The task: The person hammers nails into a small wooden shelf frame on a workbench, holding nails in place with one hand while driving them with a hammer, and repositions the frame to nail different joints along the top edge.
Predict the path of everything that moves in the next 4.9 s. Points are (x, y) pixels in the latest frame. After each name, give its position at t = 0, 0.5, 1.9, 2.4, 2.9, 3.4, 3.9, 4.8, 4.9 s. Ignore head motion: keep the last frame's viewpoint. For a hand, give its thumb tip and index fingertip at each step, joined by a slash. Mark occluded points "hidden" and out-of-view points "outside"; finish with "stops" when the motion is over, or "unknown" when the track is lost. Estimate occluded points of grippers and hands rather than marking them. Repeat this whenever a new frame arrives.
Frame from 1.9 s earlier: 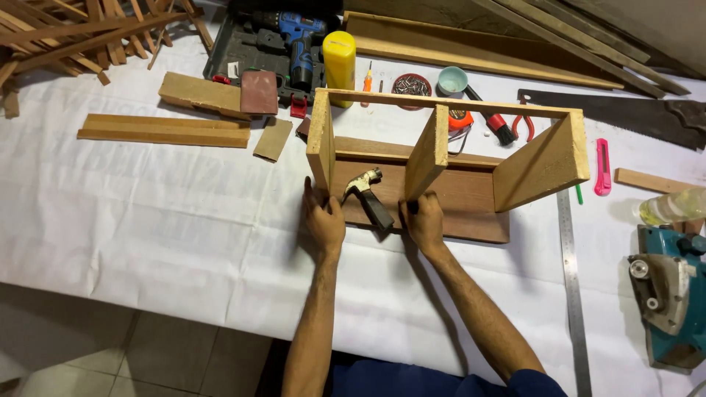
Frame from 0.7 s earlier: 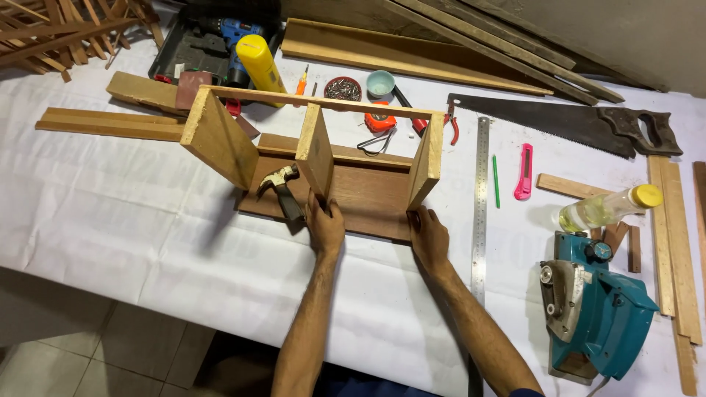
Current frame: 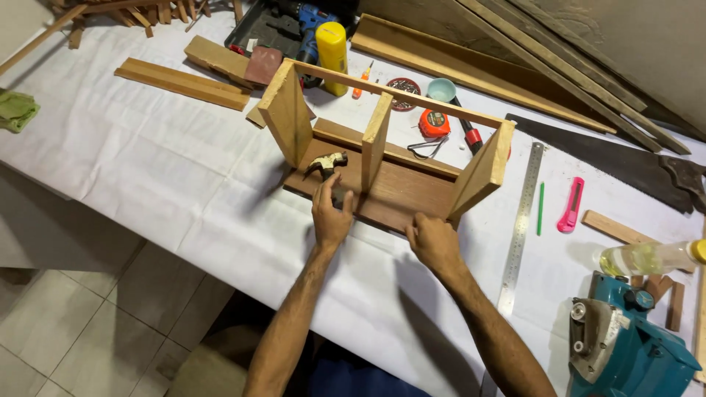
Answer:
thin wooden strip: (178, 90) (178, 90) (201, 95) (187, 90) (199, 75) (268, 85) (345, 93) (382, 100) (384, 100)
left hand: (353, 191)/(336, 172) (256, 154)/(253, 145) (231, 107)/(229, 94) (212, 97)/(209, 78) (231, 77)/(231, 53) (322, 102)/(323, 82) (394, 110)/(399, 99) (416, 111)/(422, 105) (418, 112)/(424, 106)
right hand: (406, 226)/(418, 231) (269, 182)/(269, 170) (256, 124)/(253, 105) (243, 105)/(242, 92) (279, 89)/(269, 65) (344, 108)/(338, 87) (432, 129)/(422, 104) (481, 134)/(506, 116) (485, 134)/(507, 119)

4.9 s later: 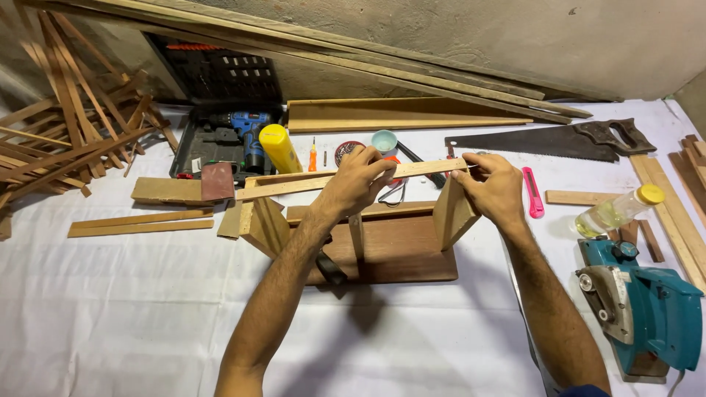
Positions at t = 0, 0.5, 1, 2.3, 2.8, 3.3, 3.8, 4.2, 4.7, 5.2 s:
left hand: (388, 179)/(392, 172) (395, 178)/(398, 172) (392, 173)/(399, 165) (392, 170)/(396, 162) (392, 167)/(398, 157) (447, 169)/(448, 151) (452, 170)/(451, 162) stops
right hand: (454, 174)/(465, 154) (459, 170)/(469, 157) (459, 169)/(463, 163) (460, 168)/(466, 156) (464, 167)/(466, 155) (468, 170)/(460, 159) (471, 176)/(465, 160) (470, 176)/(463, 161) (469, 172)/(466, 159) (467, 170)/(466, 159)

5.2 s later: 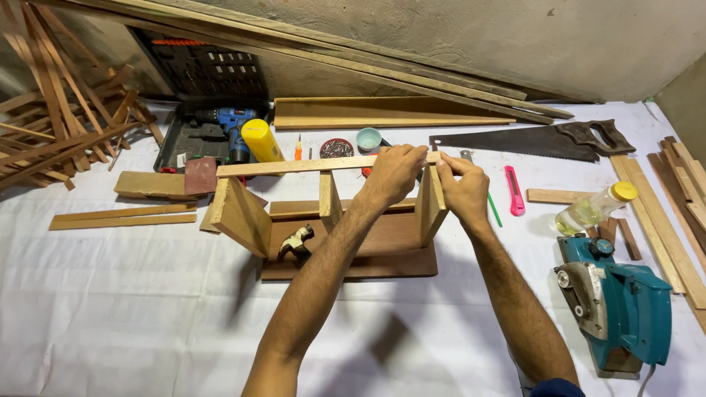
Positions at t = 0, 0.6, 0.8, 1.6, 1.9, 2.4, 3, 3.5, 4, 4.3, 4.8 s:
thin wooden strip: (329, 163) (329, 156) (334, 156) (336, 149) (335, 149) (338, 151) (340, 152) (340, 154) (337, 153) (327, 152) (321, 155)
left hand: (423, 162)/(425, 152) (289, 153)/(291, 143) (254, 155)/(256, 146) (221, 156)/(231, 151) (225, 162)/(235, 153) (232, 165)/(239, 155) (232, 167)/(237, 156) (231, 168)/(237, 157) (230, 166)/(237, 157) (221, 164)/(224, 147) (224, 154)/(226, 143)
right hand: (440, 162)/(440, 152) (310, 166)/(307, 149) (274, 167)/(268, 151) (233, 163)/(227, 151) (232, 165)/(230, 155) (235, 165)/(227, 154) (240, 170)/(230, 156) (236, 172)/(230, 154) (225, 171)/(216, 156) (225, 171)/(217, 149) (247, 164)/(245, 135)

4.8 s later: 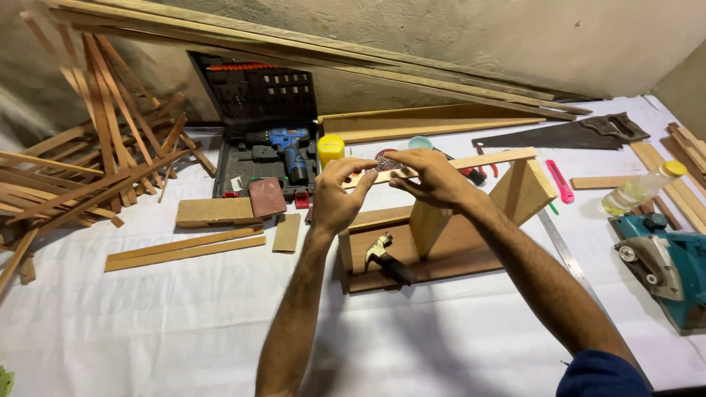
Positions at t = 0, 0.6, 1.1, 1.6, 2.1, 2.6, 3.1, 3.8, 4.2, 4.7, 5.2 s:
round red dish of nails: (387, 161) (387, 161) (387, 161) (387, 161) (387, 161) (387, 161) (387, 161) (387, 161) (391, 166) (396, 179) (393, 202)
left hand: (373, 174)/(373, 164) (466, 193)/(463, 187) (510, 225)/(505, 219) (481, 229)/(459, 226) (433, 225)/(425, 226) (416, 216)/(409, 214) (406, 193)/(400, 188) (395, 180)/(388, 171) (393, 184)/(387, 182) (386, 190)/(369, 179) (384, 213)/(370, 197)
right hand: (389, 183)/(384, 155) (475, 202)/(469, 184) (511, 227)/(502, 218) (558, 211)/(570, 198) (477, 224)/(478, 217) (456, 217)/(456, 209) (437, 203)/(436, 186) (400, 178)/(396, 168) (399, 182)/(399, 179) (411, 196)/(410, 187) (448, 215)/(446, 209)

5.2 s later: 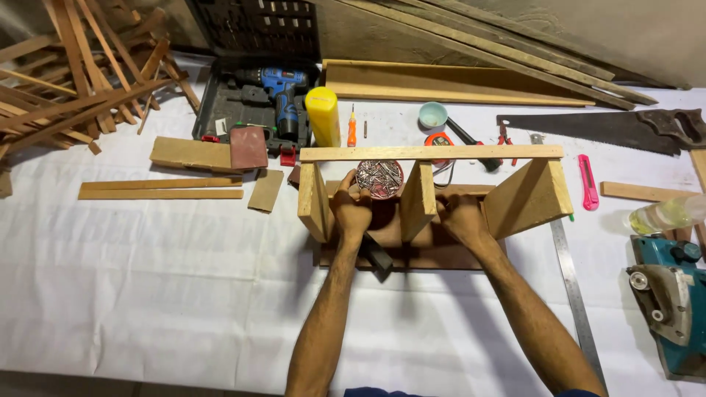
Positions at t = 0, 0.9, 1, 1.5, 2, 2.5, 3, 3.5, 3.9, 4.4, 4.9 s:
round red dish of nails: (378, 178) (345, 248) (331, 251) (264, 244) (256, 231) (259, 229) (251, 230) (243, 234) stops
claw hammer with black handle: (373, 253) (373, 253) (373, 253) (373, 253) (373, 253) (373, 253) (373, 253) (373, 253) (373, 253) (358, 246) (391, 265)
left hand: (365, 189)/(353, 169) (325, 266)/(315, 245) (310, 267)/(302, 248) (239, 254)/(236, 238) (227, 233)/(226, 217) (246, 227)/(244, 219) (241, 229)/(240, 218) (248, 238)/(249, 230) (281, 264)/(280, 260) (347, 273)/(346, 267) (386, 236)/(382, 228)
right hand: (437, 202)/(436, 195) (360, 258)/(365, 233) (347, 266)/(351, 240) (271, 258)/(280, 236) (264, 237)/(269, 222) (251, 236)/(249, 228) (249, 228)/(250, 222) (256, 233)/(262, 230) (297, 274)/(301, 265) (357, 257)/(368, 245) (391, 272)/(395, 266)

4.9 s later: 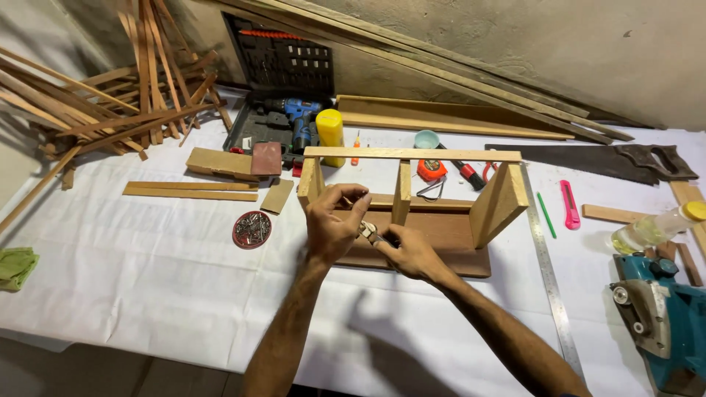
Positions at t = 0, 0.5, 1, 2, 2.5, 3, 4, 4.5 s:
claw hammer with black handle: (376, 238) (537, 155) (547, 130) (539, 138) stops
left hand: (366, 197)/(364, 191) (495, 146)/(495, 141) (509, 135)/(507, 134) (512, 141)/(511, 137) (510, 149)/(511, 144) (502, 147)/(502, 143) stops
right hand: (376, 245)/(381, 243) (512, 169)/(522, 168) (521, 141)/(532, 141) (515, 147)/(526, 146) stops

